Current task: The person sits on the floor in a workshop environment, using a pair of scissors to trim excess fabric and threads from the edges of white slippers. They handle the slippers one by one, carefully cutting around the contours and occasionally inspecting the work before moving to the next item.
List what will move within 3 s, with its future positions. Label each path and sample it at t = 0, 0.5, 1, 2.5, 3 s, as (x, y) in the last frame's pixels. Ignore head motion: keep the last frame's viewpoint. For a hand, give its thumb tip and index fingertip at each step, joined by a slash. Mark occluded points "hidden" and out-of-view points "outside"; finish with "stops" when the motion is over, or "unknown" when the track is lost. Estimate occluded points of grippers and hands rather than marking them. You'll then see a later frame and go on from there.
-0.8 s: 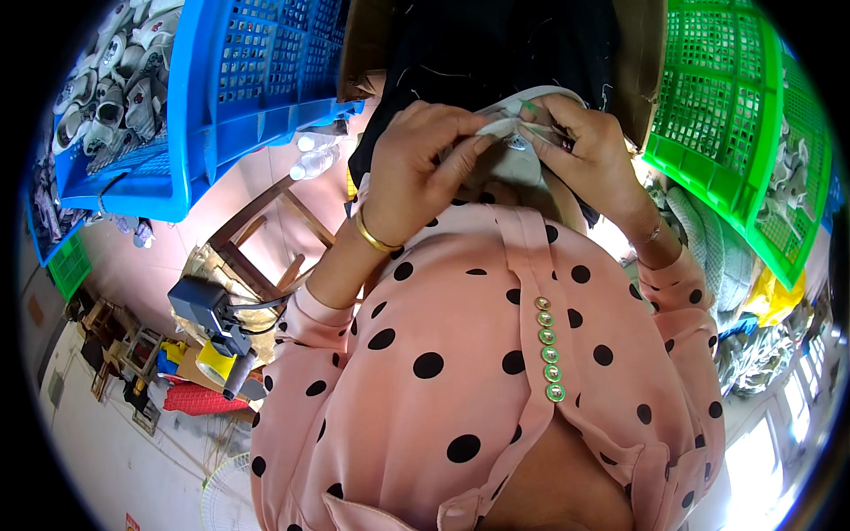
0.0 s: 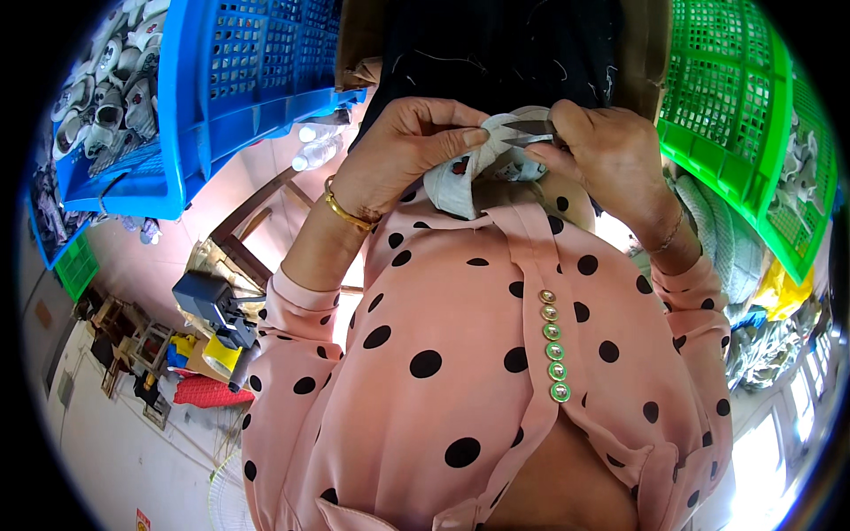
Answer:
white slipper upper: (481, 162) (482, 160) (481, 161) (479, 156) (492, 148)
small thread snips: (542, 131) (530, 124) (525, 122) (514, 108) (534, 80)
left hand: (480, 140)/(493, 130) (480, 139)/(493, 127) (475, 136)/(488, 126) (471, 130)/(484, 119) (445, 58)/(437, 60)
right hand: (527, 154)/(570, 133) (520, 141)/(564, 130) (512, 140)/(553, 124) (506, 116)/(521, 100) (517, 99)/(534, 101)

